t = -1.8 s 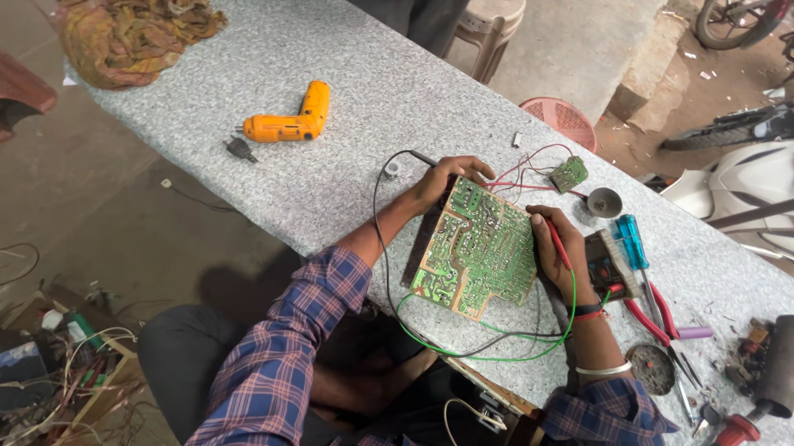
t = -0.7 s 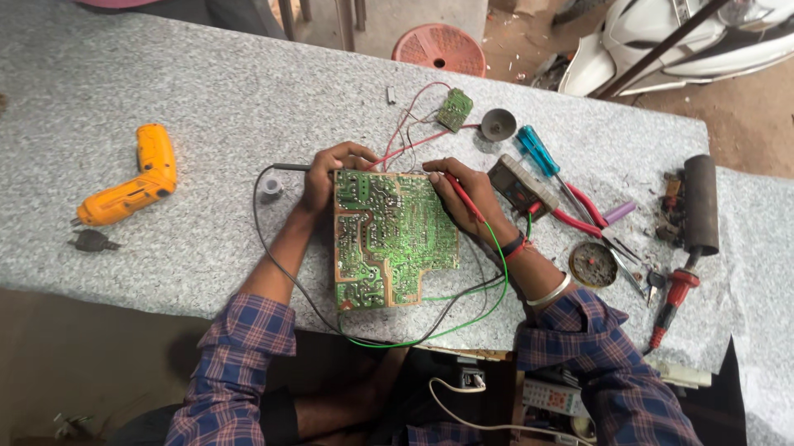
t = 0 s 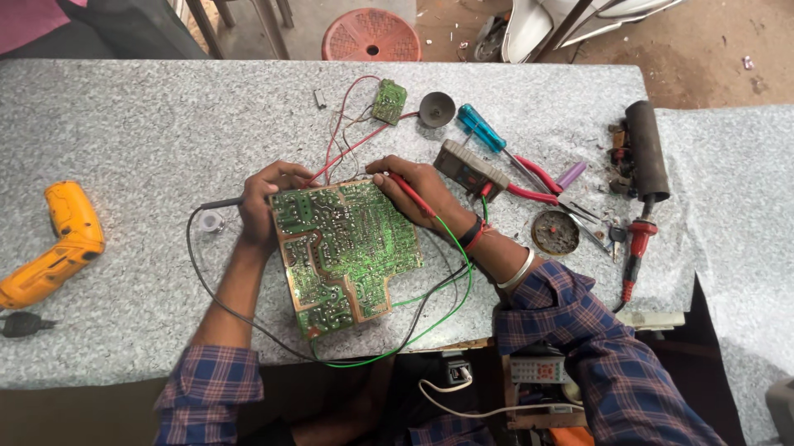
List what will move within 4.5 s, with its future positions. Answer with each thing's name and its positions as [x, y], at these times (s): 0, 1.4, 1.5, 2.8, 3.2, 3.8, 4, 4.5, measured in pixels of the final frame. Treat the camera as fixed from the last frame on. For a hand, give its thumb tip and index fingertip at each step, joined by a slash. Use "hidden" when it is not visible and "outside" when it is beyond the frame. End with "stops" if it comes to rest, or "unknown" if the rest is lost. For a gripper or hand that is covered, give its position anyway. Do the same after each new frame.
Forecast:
large green circuit board: [344, 251] [346, 246] [349, 246] [365, 220] [363, 224] stops
red multimeter probe: [412, 195] [413, 209] [415, 207] [429, 185] stops
black multimeter probe: [231, 202] [237, 191] [238, 190] [263, 169] [259, 172] stops
left hand: [273, 181]/[308, 174] [279, 174]/[312, 168] [280, 173]/[315, 167] [302, 154]/[331, 147] [296, 161]/[326, 153] stops
right hand: [378, 178]/[372, 169] [372, 215]/[370, 207] [373, 213]/[370, 206] [384, 188]/[386, 177] [381, 191]/[385, 180] stops

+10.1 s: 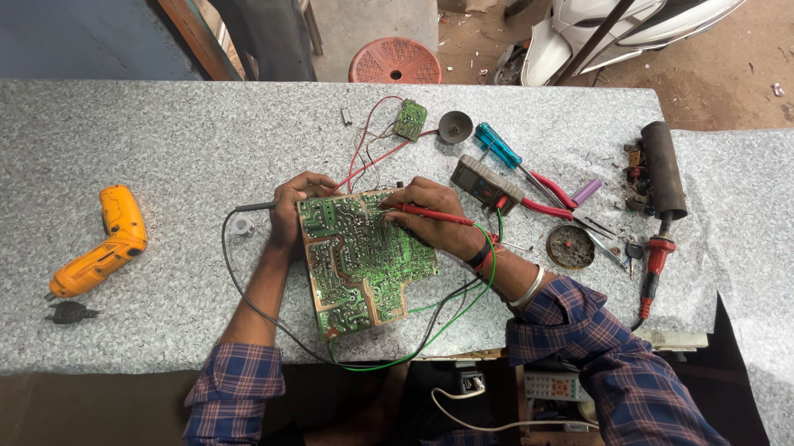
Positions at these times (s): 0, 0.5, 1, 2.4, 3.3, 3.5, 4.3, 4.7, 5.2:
red multimeter probe: [434, 214] [434, 215] [433, 214] [431, 209] [440, 201] [436, 202] [433, 203] [436, 205] [531, 205]
black multimeter probe: [263, 206] [263, 205] [265, 203] [268, 201] [274, 193] stops
left hand: [302, 193]/[332, 185] [302, 193]/[332, 186] [304, 190]/[334, 183] [308, 186]/[336, 180] [314, 177]/[344, 171] stops
right hand: [389, 219]/[387, 204] [387, 218]/[390, 204] [390, 216]/[398, 203] [390, 214]/[387, 200] [395, 201]/[397, 190] [394, 201]/[393, 193] [398, 203]/[395, 193] [395, 201]/[392, 192] [517, 152]/[517, 116]

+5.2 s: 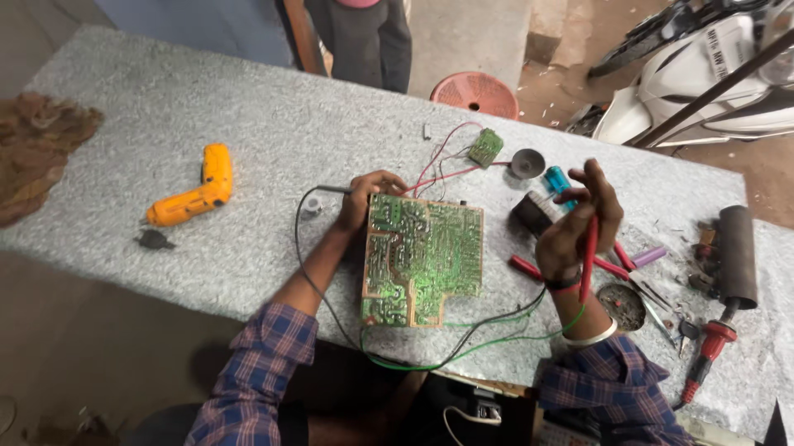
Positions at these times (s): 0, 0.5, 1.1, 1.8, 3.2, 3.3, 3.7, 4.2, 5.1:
red multimeter probe: [589, 256] [516, 211] [493, 194] [472, 203] [464, 188] [463, 189] [465, 190] [470, 195] [471, 199]
black multimeter probe: [341, 190] [342, 187] [330, 169] [427, 196] [429, 186] [427, 186] [428, 186] [427, 192] [425, 198]
left hand: [379, 181]/[405, 184] [378, 179]/[407, 180] [355, 137]/[376, 138] [465, 199]/[457, 193] [461, 196]/[451, 184] [460, 197]/[452, 187] [462, 198]/[453, 188] [462, 201]/[455, 195] [461, 203]/[454, 199]
right hand: [587, 202]/[596, 168] [478, 187]/[469, 174] [482, 193]/[491, 195] [474, 211]/[483, 208] [490, 197]/[490, 190] [491, 198]/[491, 190] [491, 200]/[491, 192] [491, 203]/[493, 201] [491, 206]/[493, 208]

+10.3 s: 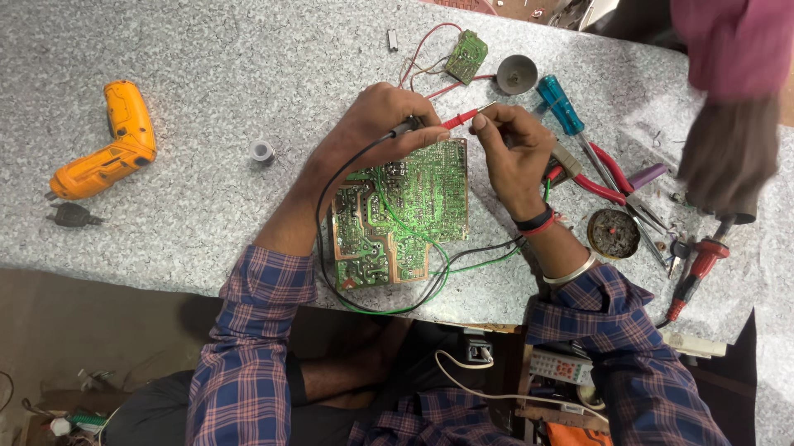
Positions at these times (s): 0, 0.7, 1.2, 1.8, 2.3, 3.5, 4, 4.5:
red multimeter probe: [453, 121] [451, 124] [452, 130] [441, 120] [433, 135] [415, 140] [431, 137] [435, 114]
black multimeter probe: [404, 126] [400, 124] [397, 131] [394, 132] [391, 144] [368, 151] [388, 153] [378, 141]
left hand: [444, 139]/[436, 131] [445, 139]/[437, 124] [444, 144]/[443, 132] [441, 130]/[431, 118] [433, 145]/[420, 132] [417, 147]/[408, 134] [436, 144]/[419, 134] [426, 121]/[421, 111]
right hand: [480, 119]/[481, 120] [484, 124]/[478, 124] [472, 132]/[471, 119] [460, 130]/[463, 117] [446, 150]/[448, 134] [442, 149]/[437, 146] [458, 140]/[450, 163] [475, 115]/[461, 115]

